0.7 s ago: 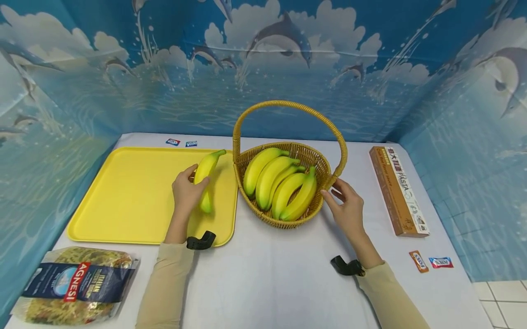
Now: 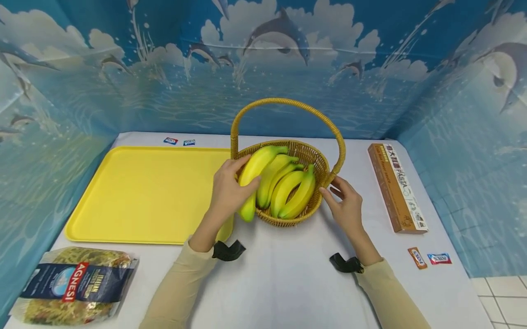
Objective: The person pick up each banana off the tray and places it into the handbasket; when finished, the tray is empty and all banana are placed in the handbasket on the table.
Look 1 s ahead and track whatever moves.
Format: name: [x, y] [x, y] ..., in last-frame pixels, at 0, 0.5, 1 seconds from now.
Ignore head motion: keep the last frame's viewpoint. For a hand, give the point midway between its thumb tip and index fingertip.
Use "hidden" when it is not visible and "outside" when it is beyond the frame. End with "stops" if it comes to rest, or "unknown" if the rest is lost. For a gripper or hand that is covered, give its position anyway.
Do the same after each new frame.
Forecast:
yellow banana: [251, 175] [280, 174] [283, 176]
left hand: [263, 167] [293, 166] [295, 170]

